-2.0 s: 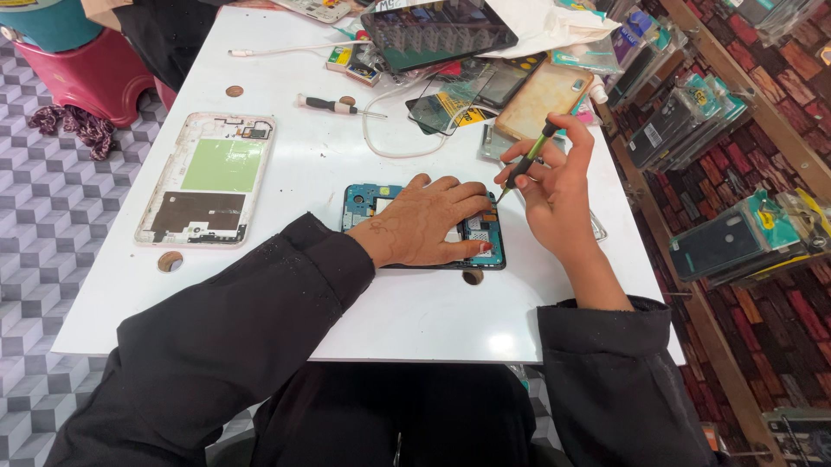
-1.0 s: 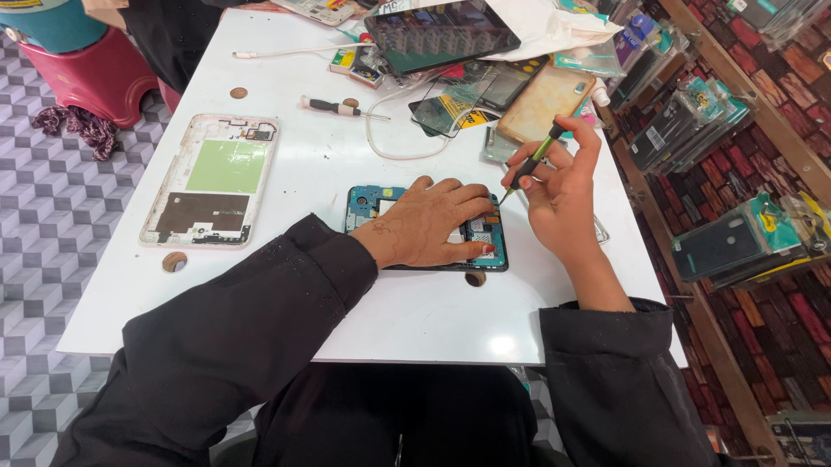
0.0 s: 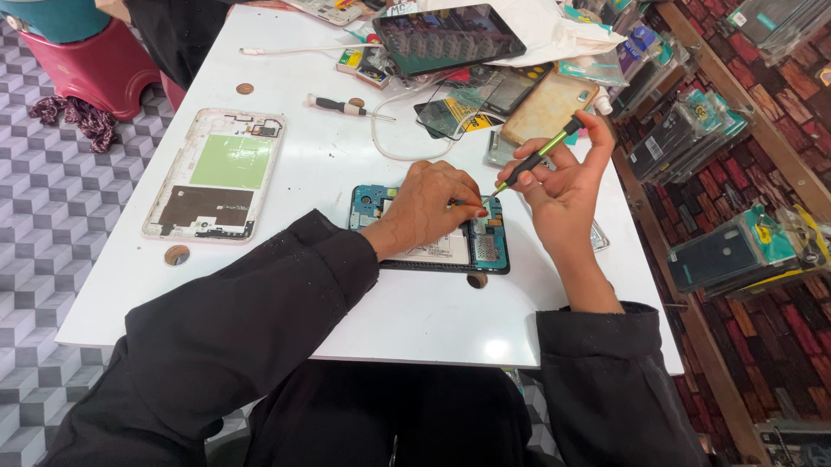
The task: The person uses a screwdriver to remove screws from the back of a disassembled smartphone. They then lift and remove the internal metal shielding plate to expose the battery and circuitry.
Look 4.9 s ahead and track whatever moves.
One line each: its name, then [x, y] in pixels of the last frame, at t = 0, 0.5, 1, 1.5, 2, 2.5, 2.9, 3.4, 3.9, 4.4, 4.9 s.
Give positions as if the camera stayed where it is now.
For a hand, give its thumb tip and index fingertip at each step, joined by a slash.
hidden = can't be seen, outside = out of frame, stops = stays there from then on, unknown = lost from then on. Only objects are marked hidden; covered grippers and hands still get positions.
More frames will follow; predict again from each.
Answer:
green and black screwdriver: [535, 157] [539, 156] [541, 157] [535, 171] [526, 176] [523, 178] [518, 180] [530, 187] stops
opened phone with white battery: [428, 230] [428, 230] [428, 230] [421, 220] stops
left hand: [481, 216]/[476, 214] [321, 144]/[335, 146] [421, 179]/[418, 168] [469, 274]/[481, 243] [469, 260]/[481, 236] [468, 260]/[482, 237] [467, 259]/[481, 236] [470, 261]/[481, 213] [469, 262]/[469, 201] stops
right hand: [513, 169]/[576, 115] [518, 165]/[584, 117] [526, 170]/[577, 117] [526, 183]/[562, 125] [520, 184]/[552, 129] [514, 187]/[544, 131] [505, 185]/[533, 139] [518, 202]/[556, 150] [515, 199]/[557, 144] stops

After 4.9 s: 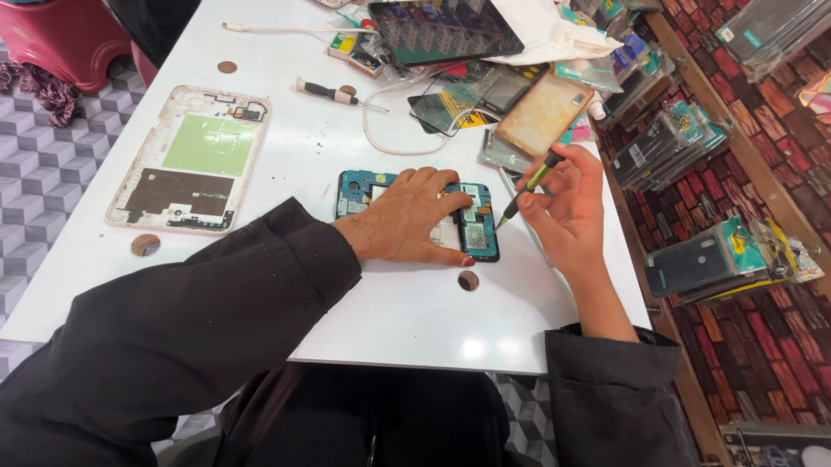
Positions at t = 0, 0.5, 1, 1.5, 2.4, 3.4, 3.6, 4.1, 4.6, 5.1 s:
left hand: [468, 267]/[467, 205] [468, 268]/[465, 208] [468, 268]/[464, 206] [469, 269]/[465, 206] [469, 270]/[468, 209] [465, 267]/[482, 236] stops
right hand: [520, 199]/[557, 146] [532, 193]/[559, 148] [527, 198]/[562, 146] [530, 192]/[560, 140] [525, 200]/[562, 142] [522, 200]/[565, 137] [508, 206]/[556, 145] [510, 206]/[559, 140] [531, 203]/[574, 140] [529, 203]/[567, 143]

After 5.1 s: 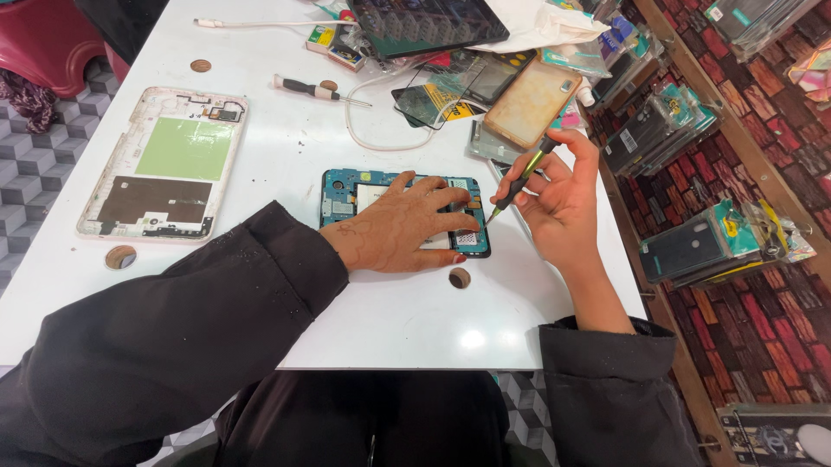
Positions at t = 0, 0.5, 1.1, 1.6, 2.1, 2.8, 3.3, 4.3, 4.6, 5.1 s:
green and black screwdriver: [521, 180] [522, 180] [526, 175] [524, 169] [511, 177] [510, 179] [510, 178] [521, 166] [509, 154] [466, 150]
left hand: [457, 263]/[474, 233] [458, 263]/[473, 234] [473, 242]/[471, 235] [337, 122]/[335, 120] [288, 138]/[300, 142] [291, 136]/[300, 137] [329, 145]/[328, 133] [418, 265]/[435, 189] [438, 266]/[453, 204] [438, 267]/[450, 208]
right hand: [517, 196]/[553, 133] [519, 196]/[557, 132] [513, 188]/[571, 122] [512, 184]/[571, 130] [500, 190]/[548, 135] [500, 192]/[548, 136] [500, 193]/[546, 136] [508, 174]/[566, 128] [490, 161]/[548, 107] [456, 162]/[472, 93]

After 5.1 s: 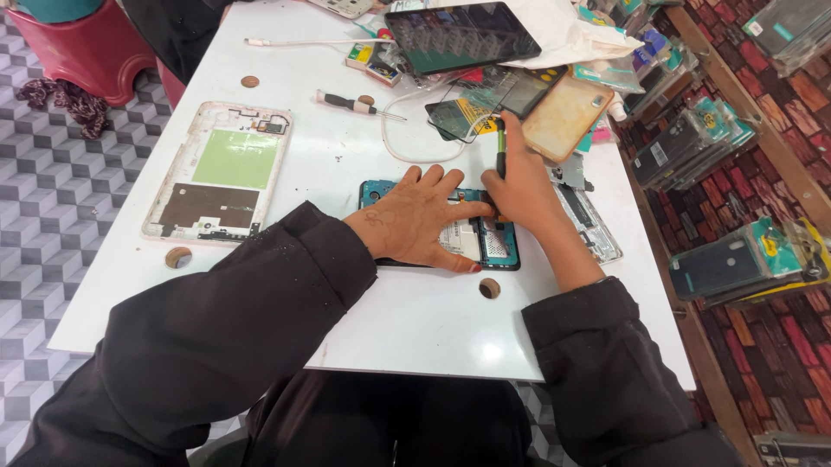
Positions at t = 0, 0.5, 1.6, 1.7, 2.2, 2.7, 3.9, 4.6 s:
green and black screwdriver: [501, 162] [507, 163] [508, 172] [509, 172] [503, 150] [408, 150] [405, 157] [402, 158]
left hand: [474, 276]/[485, 219] [474, 280]/[463, 197] [474, 282]/[458, 201] [476, 282]/[460, 196] [413, 207]/[415, 166] [356, 207]/[351, 182] [357, 212]/[350, 186] [356, 215]/[352, 190]
right hand: [491, 173]/[510, 107] [488, 156]/[532, 122] [498, 158]/[543, 145] [498, 161]/[543, 147] [494, 143]/[548, 123] [400, 163]/[445, 97] [399, 165]/[435, 100] [396, 167]/[426, 105]

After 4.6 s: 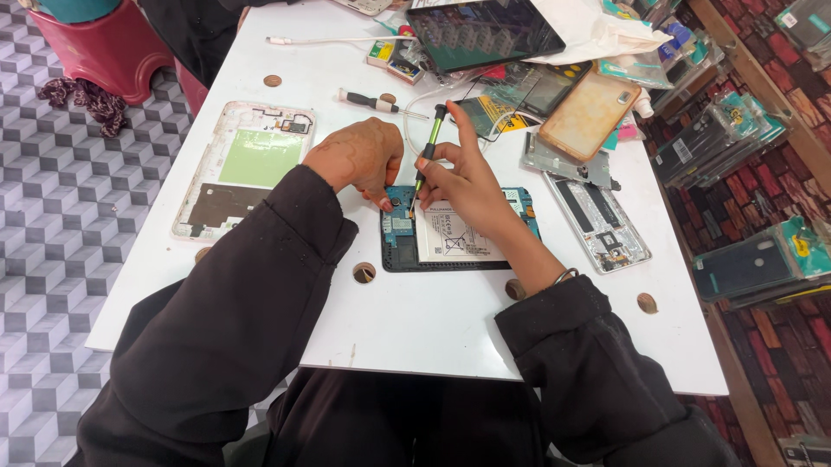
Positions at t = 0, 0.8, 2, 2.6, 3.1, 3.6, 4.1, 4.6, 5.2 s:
green and black screwdriver: [427, 157] [487, 123] [502, 170] [505, 175] [552, 160] [552, 161] [536, 162] [532, 170] [531, 176]
left hand: [380, 213]/[377, 188] [388, 249]/[405, 188] [448, 260]/[418, 175] [455, 265]/[437, 184] [461, 262]/[432, 181] [462, 262]/[445, 183] [461, 261]/[453, 182] [463, 262]/[449, 191] [461, 263]/[445, 193]
right hand: [422, 166]/[451, 103] [483, 122]/[543, 73] [483, 238]/[473, 141] [481, 233]/[482, 155] [526, 159]/[547, 138] [523, 159]/[544, 142] [500, 168]/[523, 165] [497, 193]/[518, 191] [511, 196]/[513, 187]

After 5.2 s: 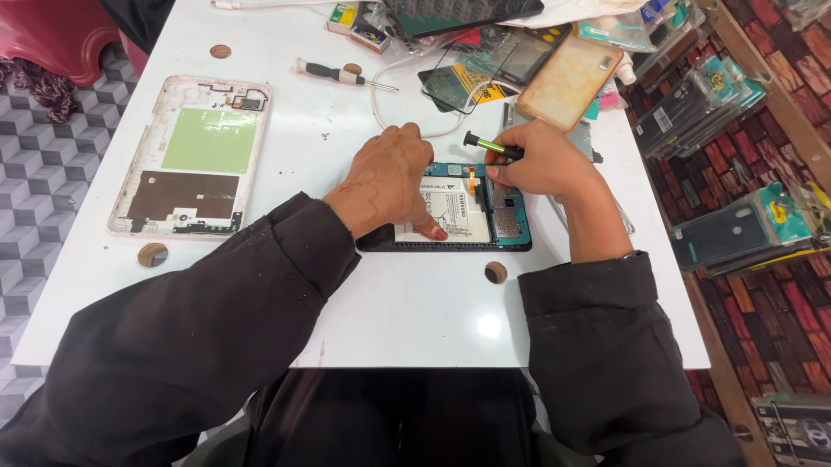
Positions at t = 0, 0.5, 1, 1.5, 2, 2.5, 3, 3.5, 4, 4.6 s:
green and black screwdriver: [509, 152] [510, 152] [507, 154] [504, 152] [501, 154] [494, 155] [494, 155] [490, 147] [487, 146] [492, 133]
left hand: [439, 246]/[420, 173] [438, 246]/[419, 168] [442, 246]/[426, 165] [442, 244]/[420, 167] [444, 251]/[432, 167] [461, 255]/[422, 167] [461, 254]/[423, 168] [366, 208]/[381, 160] [419, 176]/[393, 164] [432, 166]/[403, 152]
right hand: [490, 174]/[491, 164] [490, 173]/[488, 167] [481, 196]/[491, 171] [480, 192]/[492, 172] [482, 222]/[491, 166] [478, 226]/[489, 169] [480, 227]/[492, 169] [456, 190]/[471, 163] [469, 174]/[461, 156] [462, 195]/[460, 136]

